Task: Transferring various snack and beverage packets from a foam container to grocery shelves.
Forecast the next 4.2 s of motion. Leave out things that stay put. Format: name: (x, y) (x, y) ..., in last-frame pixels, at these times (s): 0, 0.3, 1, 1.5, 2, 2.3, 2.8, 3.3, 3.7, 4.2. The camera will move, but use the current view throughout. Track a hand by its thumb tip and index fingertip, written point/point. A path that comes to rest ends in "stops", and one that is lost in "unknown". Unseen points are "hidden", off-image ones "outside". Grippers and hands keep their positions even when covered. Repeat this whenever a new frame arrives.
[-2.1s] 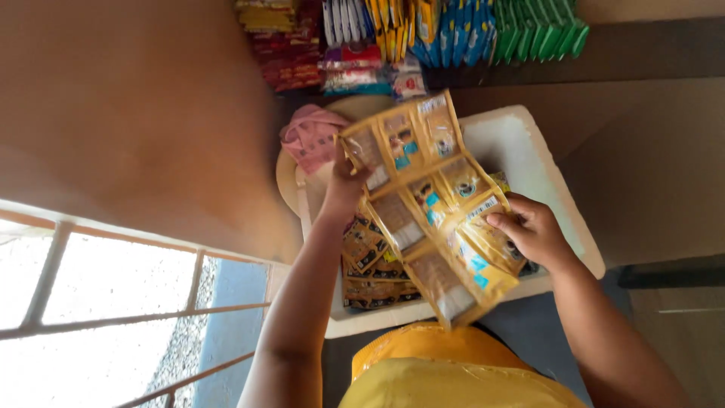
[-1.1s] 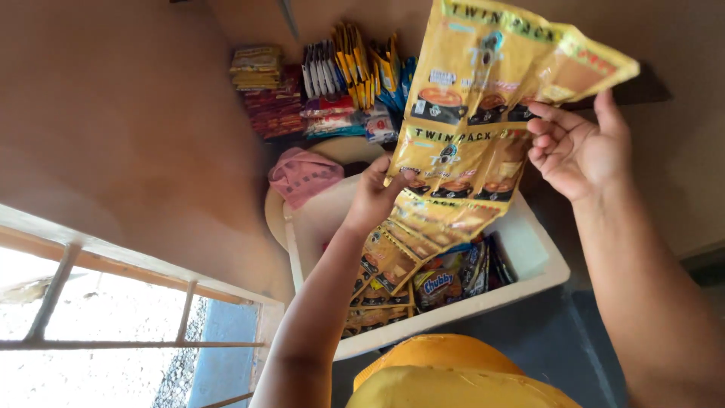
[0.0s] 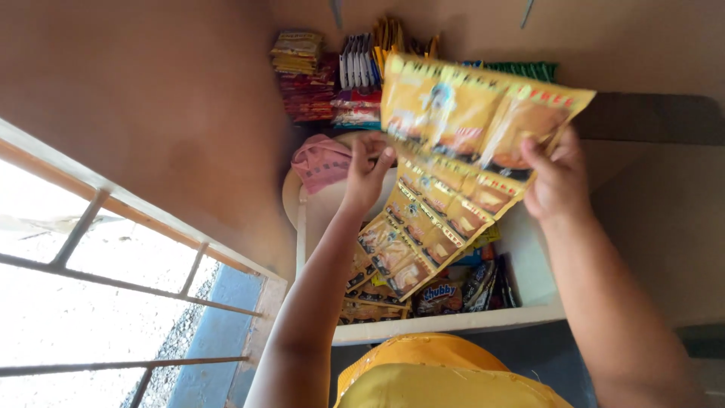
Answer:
gold Twin Pack coffee sachet strip: (453, 170) (482, 164) (456, 176) (454, 175) (492, 142) (486, 163) (467, 167) (494, 136) (500, 143) (472, 165)
left hand: (393, 153)/(376, 139) (423, 181)/(409, 157) (418, 109)/(387, 113) (400, 111)/(371, 97) (414, 203)/(411, 191) (426, 165)/(409, 167) (410, 122)/(390, 120) (403, 186)/(396, 180) (399, 174)/(396, 178) (389, 85)/(382, 95)
right hand: (523, 142)/(533, 110) (599, 97)/(628, 61) (548, 145)/(540, 123) (512, 153)/(520, 136) (576, 96)/(594, 77) (538, 145)/(545, 129) (544, 182)/(522, 135) (559, 120)/(573, 77) (585, 116)/(625, 81) (528, 164)/(525, 146)

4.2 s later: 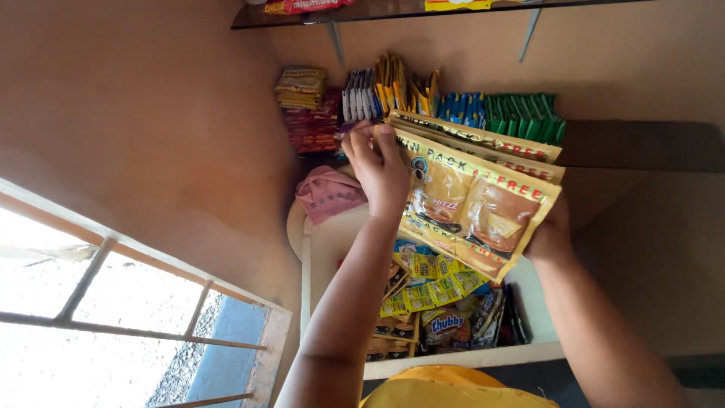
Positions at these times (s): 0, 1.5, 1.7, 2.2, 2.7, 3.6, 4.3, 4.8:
gold Twin Pack coffee sachet strip: (470, 198) (508, 191) (494, 185) (458, 219) (452, 241) (580, 203) (588, 140) (588, 126)
left hand: (386, 126)/(380, 135) (390, 209)/(390, 205) (391, 153)/(387, 152) (407, 178)/(398, 159) (388, 224)/(400, 229) (536, 177)/(515, 176) (566, 133)/(549, 129) (563, 154)/(577, 132)
right hand: (526, 195)/(524, 176) (574, 171)/(608, 131) (545, 190)/(562, 154) (512, 215)/(506, 199) (499, 248)/(487, 243) (634, 212)/(602, 216) (625, 138)/(618, 145) (632, 132)/(621, 130)

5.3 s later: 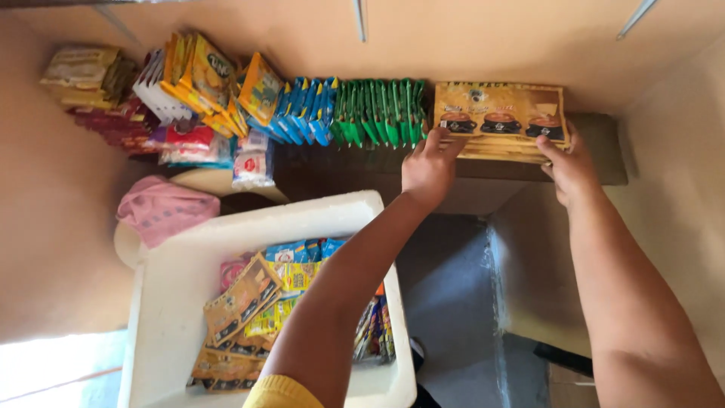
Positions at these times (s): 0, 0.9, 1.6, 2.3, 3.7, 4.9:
gold Twin Pack coffee sachet strip: (500, 120) hidden hidden (516, 146) stops
yellow Magic Sarap sachet strip: (285, 292) (285, 292) (285, 282) (19, 363) outside (29, 341)
left hand: (449, 157)/(464, 141) (312, 308)/(311, 300) (323, 316)/(323, 292) (190, 260)/(206, 237) (167, 348)/(148, 340) (227, 285)/(234, 259)
right hand: (536, 137)/(557, 118) (386, 267)/(391, 251) (337, 326)/(344, 314) (226, 309)/(235, 279) (259, 260)/(249, 243) outside

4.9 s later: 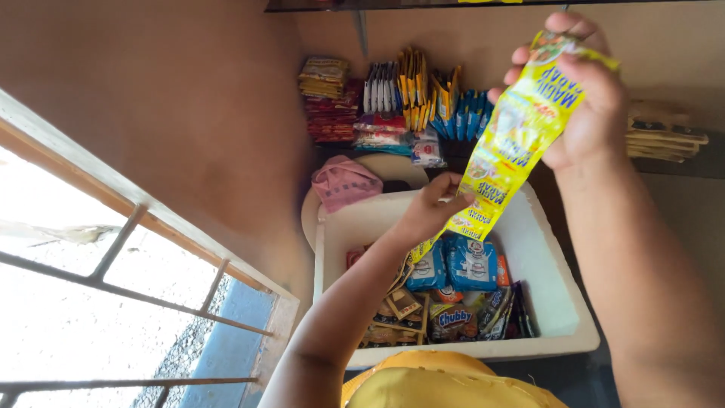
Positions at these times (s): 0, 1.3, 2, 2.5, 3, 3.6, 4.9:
yellow Magic Sarap sachet strip: (515, 142) (470, 155) (528, 110) (525, 129) (514, 130) (461, 166) (460, 179)
left hand: (470, 198)/(468, 186) (449, 131)/(429, 132) (468, 216)/(468, 203) (428, 188)/(440, 193) (456, 186)/(440, 143) (452, 148)/(458, 129) (453, 154)/(441, 145)
right hand: (560, 67)/(552, 36) (472, 123)/(471, 67) (570, 32)/(555, 5) (593, 53)/(582, 12) (552, 91)/(575, 37) (495, 150)/(484, 76) (473, 151)/(496, 117)

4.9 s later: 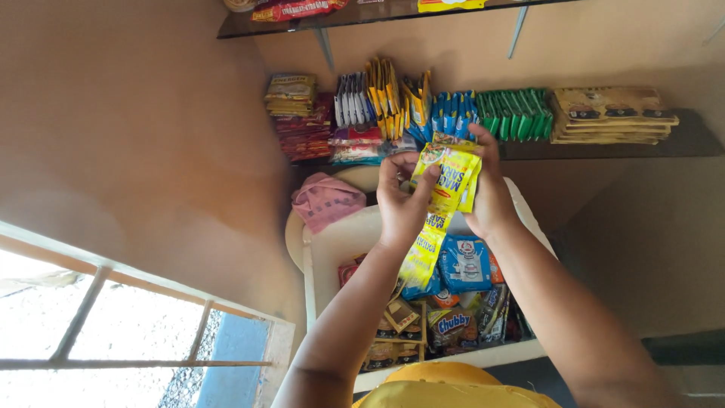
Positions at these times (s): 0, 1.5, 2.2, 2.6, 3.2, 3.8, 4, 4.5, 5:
yellow Magic Sarap sachet strip: (446, 190) (452, 198) (476, 193) (477, 209) (444, 187) (360, 154) (364, 157) (364, 120) (347, 92)
left hand: (436, 169)/(423, 161) (440, 194)/(424, 194) (438, 253)/(431, 239) (457, 224)/(446, 213) (446, 210)/(419, 184) (364, 175)/(333, 153) (372, 186)/(338, 148) (366, 146)/(347, 125) (348, 104)/(337, 90)
right hand: (455, 166)/(475, 127) (485, 203)/(480, 156) (475, 179)/(528, 137) (468, 221)/(509, 173) (473, 174)/(485, 152) (381, 182)/(380, 139) (376, 191)/(381, 148) (371, 148)/(382, 105) (358, 109)/(363, 68)

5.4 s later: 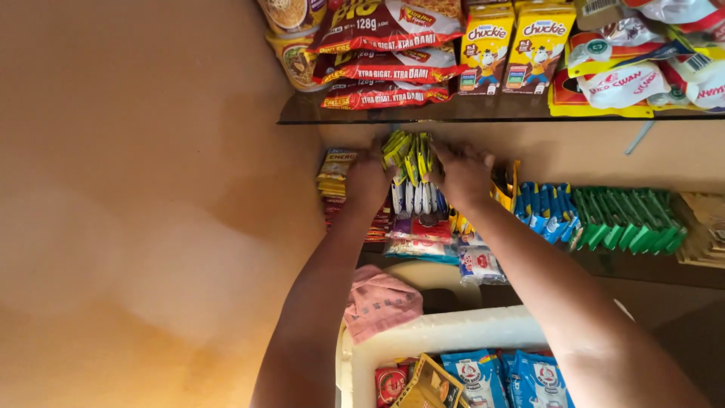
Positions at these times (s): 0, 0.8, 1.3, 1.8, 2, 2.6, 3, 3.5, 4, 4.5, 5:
small folded gold coffee sachets: outside outside outside outside (452, 390) (507, 376) (555, 369) (555, 369) (555, 369) hidden hidden
brown Chubby candy bag: outside outside outside outside outside outside outside (580, 378) (585, 387) (549, 384) (533, 355)
brown Chubby candy bag: hidden hidden hidden hidden hidden hidden hidden hidden outside (505, 390) (499, 321)
left hand: (398, 170)/(373, 139) (408, 196)/(389, 169) (468, 349)/(471, 345) outside/(444, 404) (432, 382)/(432, 373) outside outside outside/(540, 402) outside (494, 379)/(503, 364) (512, 347)/(502, 308)
right hand: (428, 177)/(433, 141) (434, 198)/(460, 159) (484, 343)/(490, 316) outside outside/(495, 401) (555, 401)/(550, 387) (565, 400)/(559, 390) (588, 397)/(585, 385) (590, 404)/(589, 391) (592, 395)/(554, 372) (544, 369)/(544, 336)

